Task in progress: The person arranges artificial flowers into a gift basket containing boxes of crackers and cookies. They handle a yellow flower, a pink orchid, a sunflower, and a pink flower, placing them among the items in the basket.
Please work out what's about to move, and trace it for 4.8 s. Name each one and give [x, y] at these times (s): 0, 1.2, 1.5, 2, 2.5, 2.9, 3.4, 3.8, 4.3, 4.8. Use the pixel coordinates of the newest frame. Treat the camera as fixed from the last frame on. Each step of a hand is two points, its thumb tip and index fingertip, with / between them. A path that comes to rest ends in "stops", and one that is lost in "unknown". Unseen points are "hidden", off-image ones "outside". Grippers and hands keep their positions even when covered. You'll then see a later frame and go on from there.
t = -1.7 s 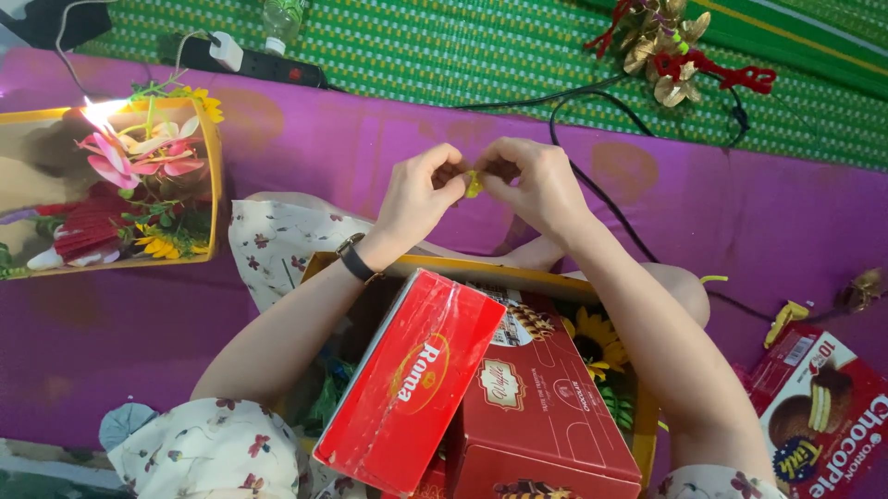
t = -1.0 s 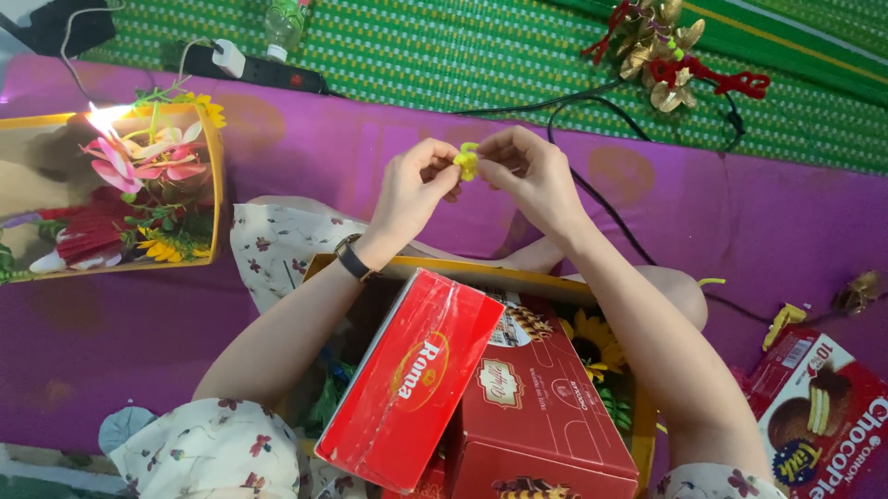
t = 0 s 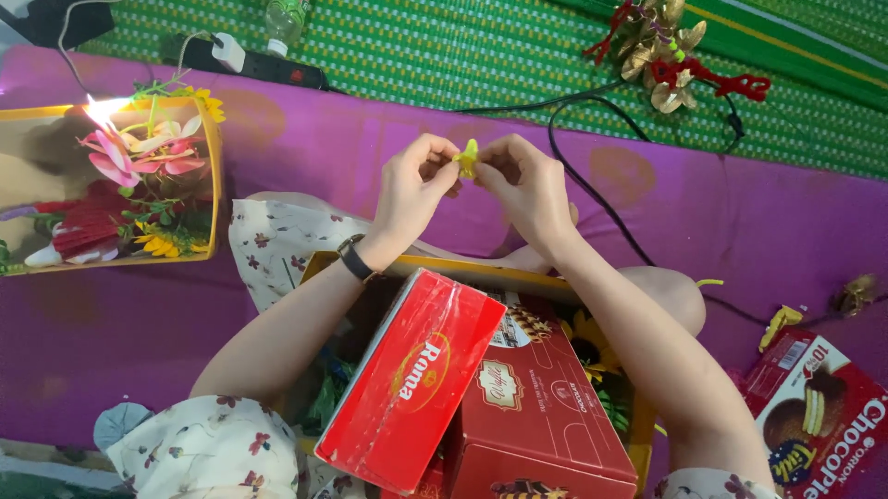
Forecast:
small yellow pipe-cleaner flower: [468, 159] [468, 157] [473, 165] [473, 162] [462, 162] [463, 175] [474, 169] [471, 170] [487, 161] [502, 153]
left hand: [456, 164]/[458, 158] [456, 156]/[458, 157] [462, 153]/[462, 155] [465, 166]/[469, 159] [465, 172]/[470, 170] [465, 184]/[471, 172] [463, 172]/[472, 164] [462, 172]/[469, 169] [466, 167]/[469, 176] [464, 165]/[467, 173]
right hand: [482, 168]/[481, 160] [492, 158]/[483, 147] [473, 175]/[473, 169] [474, 178]/[479, 176] [463, 188]/[469, 188] [463, 185]/[470, 190] [494, 151]/[486, 137] [486, 159]/[481, 155] [485, 173]/[483, 170] [523, 156]/[513, 148]

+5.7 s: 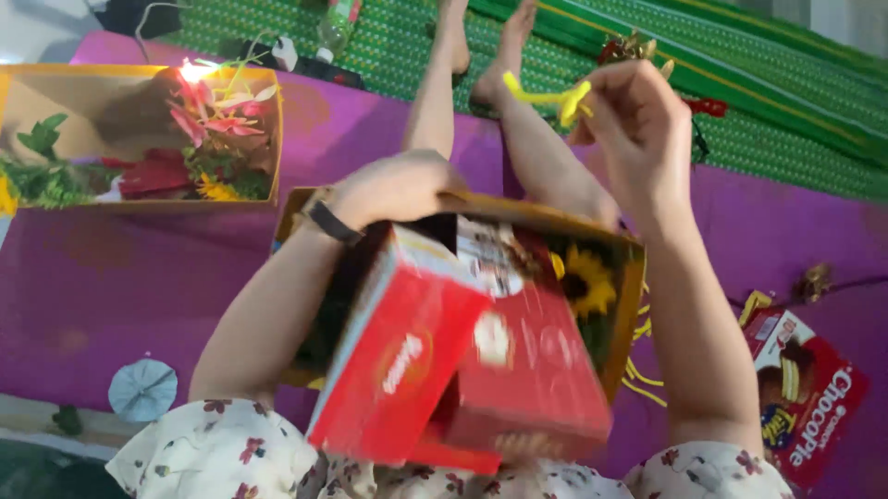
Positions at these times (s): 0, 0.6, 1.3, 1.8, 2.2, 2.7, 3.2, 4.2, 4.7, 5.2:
small yellow pipe-cleaner flower: [566, 101] [776, 205] outside [508, 424] outside [254, 356] [274, 333] [296, 329] stops
yellow gift basket with snack boxes: [461, 319] [467, 265] [447, 289] [428, 313] stops
pink orchid sprig: [215, 108] [215, 108] [215, 108] [215, 108] [215, 108] [215, 108] [215, 108] [110, 112] [6, 31] [626, 202]
left hand: [457, 207]/[450, 201] [464, 168]/[450, 151] unknown
right hand: [585, 106]/[585, 94] [795, 217]/[817, 199] outside [532, 434]/[549, 434] [385, 482]/[389, 486] [412, 428]/[411, 425] [414, 414]/[408, 412] [421, 409]/[419, 410] [481, 466]/[484, 456] [594, 377]/[602, 362]

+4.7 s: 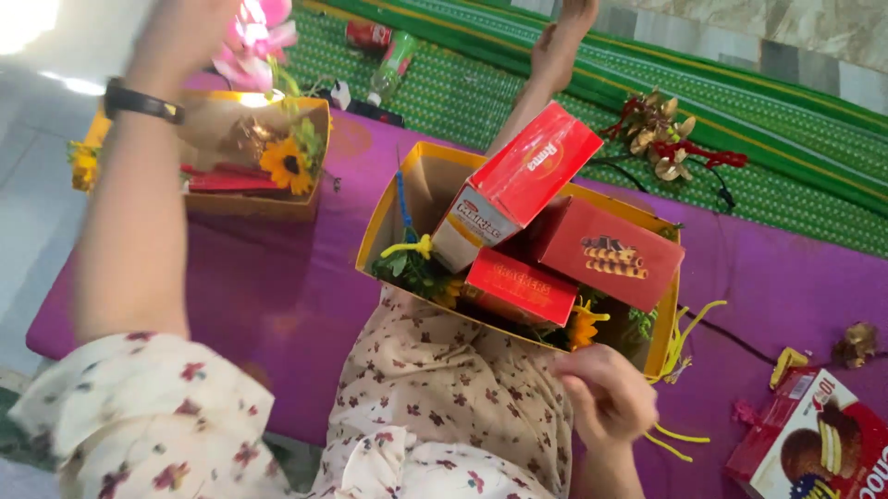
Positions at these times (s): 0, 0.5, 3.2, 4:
pink orchid sprig: [254, 42] [711, 40] [693, 279] [693, 279]
left hand: outside/[224, 15] outside [206, 391]/[219, 347] [239, 171]/[231, 177]
right hand: [559, 373]/[561, 366] [670, 252]/[678, 235] [773, 303]/[841, 303] [482, 332]/[480, 320]

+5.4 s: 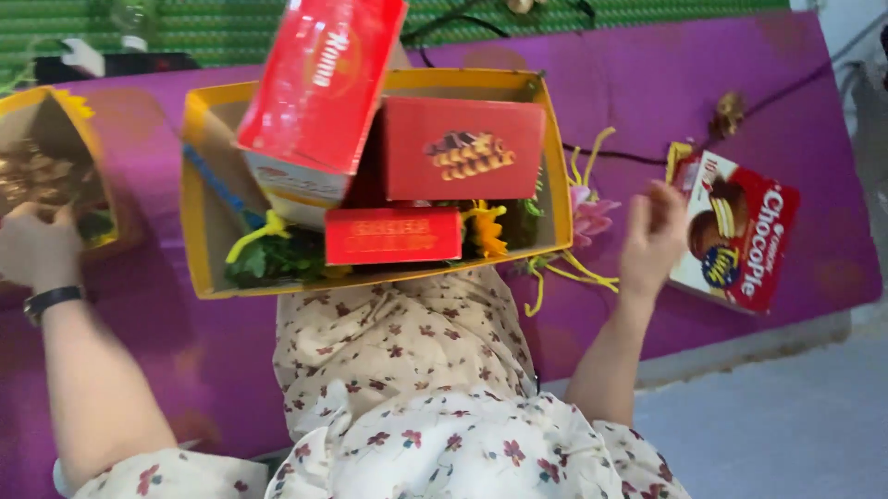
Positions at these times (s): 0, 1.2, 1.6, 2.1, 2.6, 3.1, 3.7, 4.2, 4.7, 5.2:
pink orchid sprig: [588, 215] [667, 220] [525, 214] [486, 207] stops
sunflower with leaves and pink stem: [97, 230] [103, 233] [109, 229] [100, 233] [68, 348] [299, 492] [377, 330] [354, 317] [349, 290] [375, 254]
left hand: [65, 204]/[55, 215] [64, 213]/[54, 220] [77, 205]/[66, 217] [44, 205]/[53, 215] outside [246, 387]/[287, 382] [337, 337]/[327, 294] [315, 331]/[317, 305] [322, 328]/[308, 296] [307, 312]/[285, 289]
right hand: [638, 202]/[652, 185] [673, 185]/[705, 175] [541, 160]/[552, 150] [597, 181]/[616, 156] [518, 265]/[528, 256] [400, 408]/[429, 387] [389, 335]/[393, 311] [364, 324]/[367, 323] [361, 311]/[360, 338] [371, 297]/[354, 308]

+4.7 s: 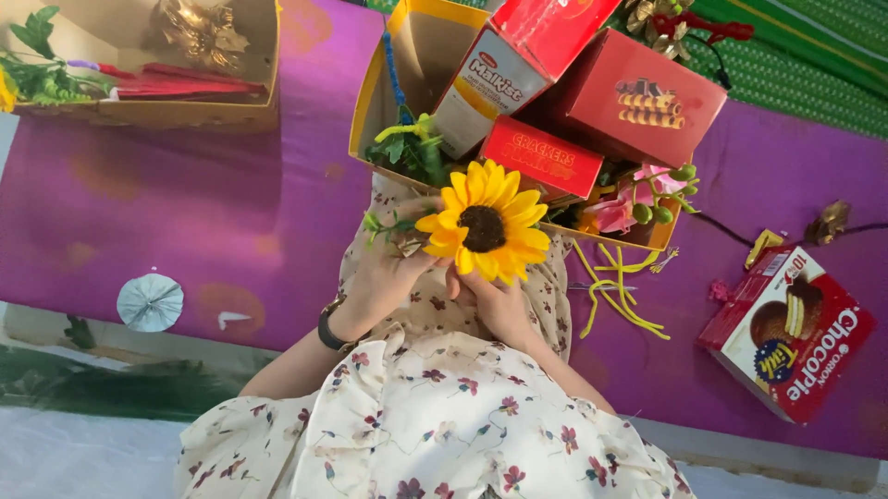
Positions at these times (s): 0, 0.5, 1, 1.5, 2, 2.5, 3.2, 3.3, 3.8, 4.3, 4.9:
sunflower with leaves and pink stem: [481, 227] [520, 205] [539, 202] [462, 203] [468, 223] [443, 189] [460, 218] [468, 238] [465, 270] [463, 261] [476, 269]
left hand: [453, 246]/[447, 215] [441, 228]/[436, 199] [461, 249]/[465, 209] [445, 238]/[456, 246] [442, 251]/[451, 254] [433, 232]/[445, 236] [421, 241]/[435, 248] [430, 244]/[438, 240] [451, 273]/[453, 261] [440, 280]/[451, 265] [417, 239]/[431, 206]
right hand: [464, 257]/[450, 283] [476, 251]/[455, 254] [487, 246]/[468, 255] [448, 263]/[434, 273] [470, 255]/[481, 240] [472, 241]/[487, 234] [522, 253]/[533, 232] [536, 270]/[550, 253] [458, 294]/[469, 260] [465, 291]/[464, 236] [472, 281]/[474, 254]

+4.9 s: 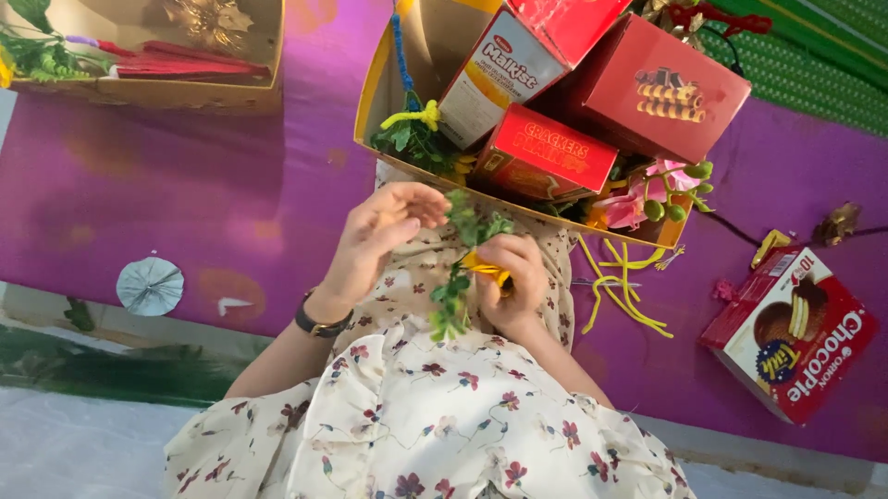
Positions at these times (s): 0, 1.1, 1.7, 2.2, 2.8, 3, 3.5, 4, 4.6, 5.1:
small yellow pipe-cleaner flower: [423, 115] [423, 115] [423, 115] [423, 115] [423, 115] [423, 115] [473, 139] [543, 173] [563, 146] [562, 143]
sunflower with leaves and pink stem: [481, 263] [460, 222] [463, 222] [450, 222] [468, 216] [450, 233] [462, 232] [466, 238] [470, 230] [474, 223]
left hand: [423, 231]/[438, 199] [414, 192]/[423, 186] [415, 199]/[423, 211] [298, 206]/[416, 247] [410, 253]/[419, 237] [419, 162]/[423, 157] [410, 111]/[406, 106] [522, 170]/[539, 146] [553, 150]/[563, 116] [425, 264]/[417, 243]
right hand: [478, 275]/[480, 248] [423, 307]/[449, 255] [468, 254]/[473, 249] [480, 257]/[482, 259] [472, 260]/[471, 265] [469, 265]/[460, 267] [460, 266]/[462, 263] [457, 268]/[456, 263] [460, 268]/[461, 262] [473, 253]/[471, 249]

